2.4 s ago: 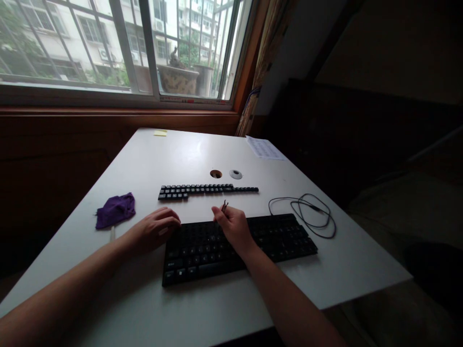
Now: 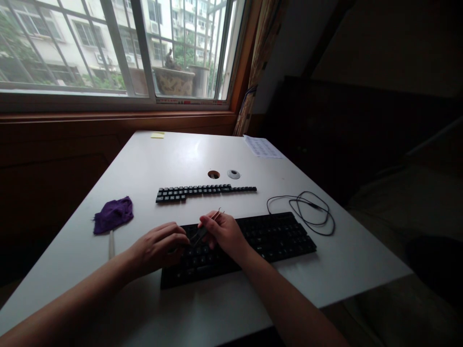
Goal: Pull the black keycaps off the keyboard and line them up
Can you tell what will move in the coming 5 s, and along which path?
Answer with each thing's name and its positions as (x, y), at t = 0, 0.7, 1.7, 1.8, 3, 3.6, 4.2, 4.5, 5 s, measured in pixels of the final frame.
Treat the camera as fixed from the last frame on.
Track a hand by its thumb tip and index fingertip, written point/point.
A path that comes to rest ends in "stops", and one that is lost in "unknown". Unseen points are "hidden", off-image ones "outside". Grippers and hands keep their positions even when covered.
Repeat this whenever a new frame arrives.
wire keycap puller: (206, 228) (206, 228) (206, 238) (206, 237) (210, 208) (202, 206) (201, 208) (199, 211) (197, 212)
black keycap: (188, 244) (179, 234) (185, 236) (186, 235) (199, 207) (192, 203) stops
left hand: (181, 243)/(188, 244) (175, 234)/(181, 233) (174, 245)/(186, 238) (175, 241)/(184, 235) (147, 200)/(144, 194) (150, 202)/(148, 196) stops
right hand: (203, 218)/(200, 228) (205, 216)/(202, 227) (189, 246)/(188, 235) (190, 245)/(189, 233) (200, 211)/(200, 207) (194, 206)/(196, 202) (200, 209)/(191, 204) (198, 212)/(190, 203) (198, 214)/(190, 201)

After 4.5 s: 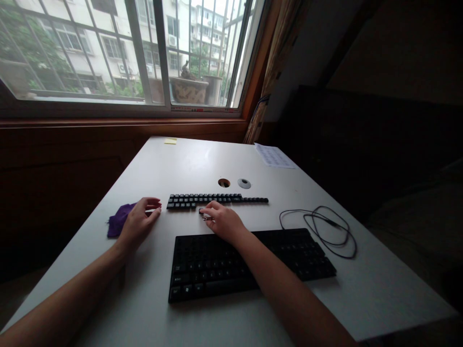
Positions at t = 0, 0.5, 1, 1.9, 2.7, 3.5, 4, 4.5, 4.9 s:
wire keycap puller: (208, 220) (207, 221) (206, 222) (206, 221) (206, 220) (235, 200) (281, 219) (312, 221) (314, 229)
left hand: (162, 208)/(160, 202) (163, 209)/(161, 203) (163, 209)/(162, 203) (163, 209)/(162, 203) (164, 209)/(162, 203) (164, 210)/(164, 204) (177, 227)/(185, 225) (204, 294)/(226, 263) (197, 290)/(218, 262)
right hand: (208, 222)/(200, 212) (208, 223)/(200, 209) (207, 223)/(199, 207) (205, 222)/(199, 205) (205, 223)/(198, 204) (227, 193)/(221, 198) (285, 202)/(277, 217) (325, 209)/(307, 215) (325, 218)/(308, 225)

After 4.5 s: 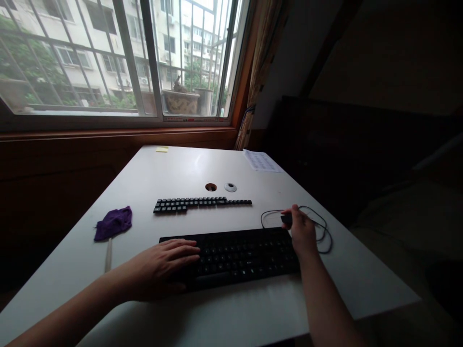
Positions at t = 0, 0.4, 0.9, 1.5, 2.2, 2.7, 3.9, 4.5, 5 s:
wire keycap puller: (287, 219) (290, 227) (289, 228) (293, 231) (242, 231) (215, 234) (213, 236) (212, 235) (207, 233)
black keycap: hidden hidden hidden hidden hidden hidden (203, 254) (196, 247) (184, 242)
left hand: (182, 289)/(203, 259) (176, 287)/(197, 259) (176, 285)/(197, 258) (177, 284)/(195, 261) (167, 224)/(170, 223) (161, 219)/(163, 219) (170, 234)/(178, 233) (183, 247)/(191, 241) (184, 246)/(186, 239)
right hand: (295, 207)/(283, 213) (298, 216)/(286, 223) (297, 216)/(285, 224) (296, 217)/(295, 224) (241, 207)/(240, 226) (205, 222)/(217, 239) (213, 217)/(212, 234) (212, 218)/(210, 232) (212, 216)/(206, 227)

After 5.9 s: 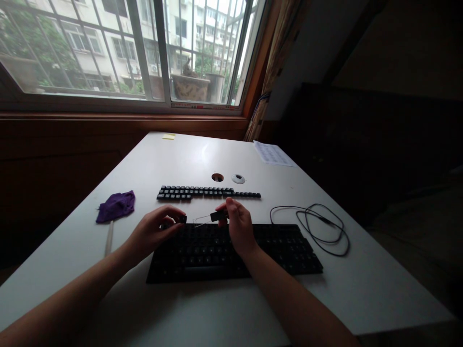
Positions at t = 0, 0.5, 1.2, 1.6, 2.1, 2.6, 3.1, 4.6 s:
wire keycap puller: (218, 216) (215, 219) (213, 221) (213, 221) (212, 220) (221, 219) (213, 228) (215, 213)
black keycap: (182, 219) (179, 215) (178, 215) (179, 215) (180, 214) (181, 214) (189, 226) (200, 210)
right hand: (229, 199)/(218, 211) (225, 201)/(216, 213) (221, 204)/(214, 215) (221, 203)/(213, 215) (219, 207)/(212, 218) (222, 209)/(211, 211) (199, 224)/(197, 221) (205, 213)/(204, 210)

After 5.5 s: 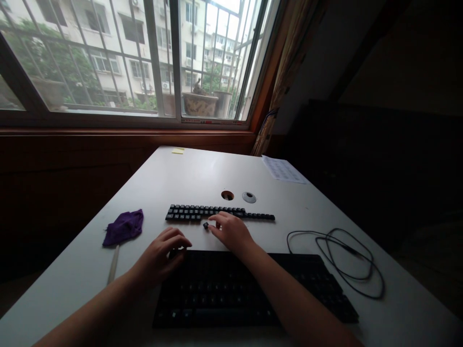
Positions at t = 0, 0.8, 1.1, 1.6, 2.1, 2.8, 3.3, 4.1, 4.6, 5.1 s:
left hand: (181, 251)/(190, 251) (176, 241)/(183, 243) (176, 239)/(185, 234) (176, 237)/(185, 234) (178, 238)/(185, 237) (178, 239)/(185, 239) (178, 239)/(186, 239) (179, 239)/(187, 232) (179, 239)/(188, 236) (175, 246)/(187, 243)
right hand: (210, 226)/(209, 222) (212, 231)/(205, 229) (210, 232)/(204, 228) (210, 233)/(203, 223) (209, 233)/(203, 223) (206, 234)/(202, 220) (206, 234)/(202, 220) (217, 218)/(212, 211) (219, 216)/(212, 211) (243, 224)/(232, 224)

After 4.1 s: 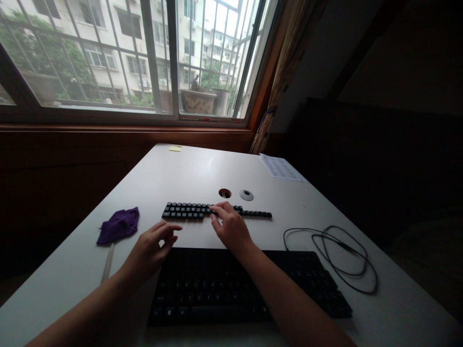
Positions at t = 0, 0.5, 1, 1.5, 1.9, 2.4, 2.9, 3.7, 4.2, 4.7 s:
wire keycap puller: hidden hidden (244, 242) (242, 249) (240, 255) (243, 257) (237, 261) (233, 251) stops
left hand: (175, 237)/(183, 230) (175, 237)/(185, 234) (171, 244)/(183, 241) (169, 246)/(183, 244) (170, 246)/(183, 242) (171, 247)/(182, 246) (173, 246)/(184, 243) (175, 248)/(187, 246) stops
right hand: (214, 216)/(209, 209) (216, 214)/(209, 209) (239, 222)/(228, 221) (237, 232)/(229, 240) (240, 234)/(240, 254) (231, 245)/(247, 264) (222, 251)/(237, 272) (223, 245)/(234, 264) (220, 247)/(229, 263) (222, 243)/(227, 263)

